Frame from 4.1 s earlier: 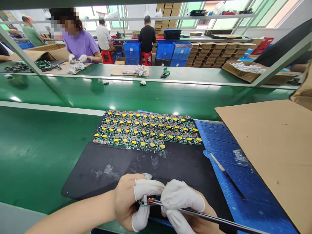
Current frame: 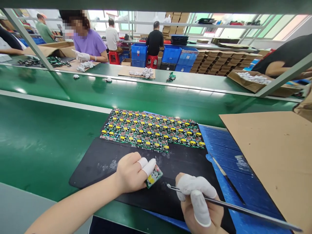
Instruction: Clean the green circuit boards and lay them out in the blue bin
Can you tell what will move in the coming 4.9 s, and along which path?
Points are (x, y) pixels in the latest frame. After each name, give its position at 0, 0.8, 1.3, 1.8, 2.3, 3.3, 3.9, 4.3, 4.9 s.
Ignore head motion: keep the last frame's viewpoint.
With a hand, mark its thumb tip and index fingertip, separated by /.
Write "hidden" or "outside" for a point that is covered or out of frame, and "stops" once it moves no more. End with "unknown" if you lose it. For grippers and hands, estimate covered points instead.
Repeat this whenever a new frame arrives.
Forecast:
small green circuit board: (154, 176) (142, 150) (149, 207) outside (138, 216) outside outside outside outside
pointed steel tweezers: (232, 207) (177, 173) (183, 181) stops
flat-tipped steel tweezers: (229, 180) (229, 180) (229, 180) (217, 162) outside hidden outside outside outside
left hand: (152, 166)/(155, 161) (146, 148)/(150, 143) (142, 197)/(157, 187) outside/(144, 216) (137, 222)/(137, 197) outside outside outside outside
right hand: (192, 187)/(183, 195) (156, 168)/(156, 179) (203, 172)/(189, 156) (221, 172)/(210, 161) outside/(213, 221) unknown

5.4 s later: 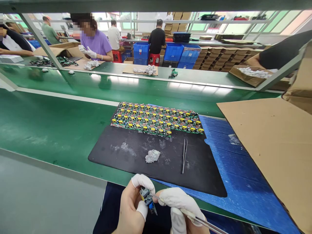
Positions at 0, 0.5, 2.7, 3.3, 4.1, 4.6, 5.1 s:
small green circuit board: (148, 199) (147, 192) (152, 197) (152, 197) (143, 180) (148, 189) (148, 189)
flat-tipped steel tweezers: (193, 216) (200, 210) (210, 214) (214, 201) (199, 173) (162, 210) (153, 205)
left hand: (147, 202)/(151, 189) (148, 198)/(149, 180) (155, 204)/(152, 189) (150, 200)/(152, 189) (143, 181)/(140, 167) (147, 195)/(145, 181) (146, 196)/(145, 181)
right hand: (171, 205)/(157, 200) (171, 197)/(162, 190) (176, 200)/(167, 194) (180, 191)/(169, 192) (174, 161)/(166, 159) (160, 206)/(155, 214) (154, 204)/(146, 220)

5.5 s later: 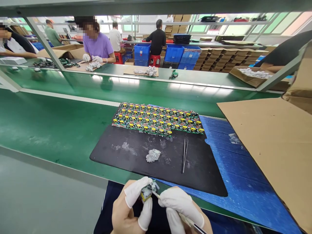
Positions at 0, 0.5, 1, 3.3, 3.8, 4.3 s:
small green circuit board: (149, 190) (150, 188) (148, 185) (146, 181) (149, 186) (149, 185)
flat-tipped steel tweezers: (183, 216) hidden hidden hidden (176, 218) (159, 204)
left hand: (145, 194)/(146, 181) (147, 196)/(147, 181) (145, 193)/(145, 177) (141, 185)/(146, 173) (149, 188)/(146, 176) (147, 190)/(146, 177)

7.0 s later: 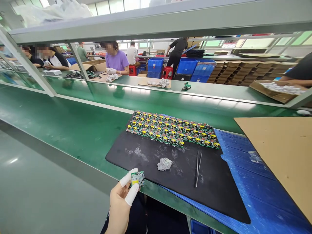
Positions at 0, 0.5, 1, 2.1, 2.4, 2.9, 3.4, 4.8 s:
small green circuit board: (138, 179) (148, 183) (154, 188) (158, 185) (157, 186) (157, 186) (151, 176) (164, 175)
flat-tipped steel tweezers: hidden (179, 164) (184, 204) (183, 225) (182, 225) (186, 222) (206, 200) (201, 212)
left hand: (137, 181)/(134, 169) (149, 184)/(145, 172) (153, 183)/(146, 173) (158, 185)/(150, 175) (158, 185)/(147, 174) (161, 189)/(147, 177) (153, 177)/(144, 168) (160, 179)/(152, 166)

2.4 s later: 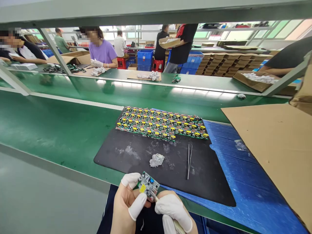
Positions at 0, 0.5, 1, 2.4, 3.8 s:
small green circuit board: (149, 187) (149, 186) (143, 176) (156, 173) (161, 182)
flat-tipped steel tweezers: (175, 223) (179, 220) (198, 197) (193, 211) (211, 209)
left hand: (149, 187)/(138, 175) (152, 191)/(138, 178) (144, 177)/(135, 168) (152, 178)/(144, 164) (163, 185)/(149, 173)
right hand: (155, 200)/(150, 202) (159, 204)/(154, 209) (183, 184)/(175, 185) (182, 201)/(176, 195) (185, 192)/(181, 191)

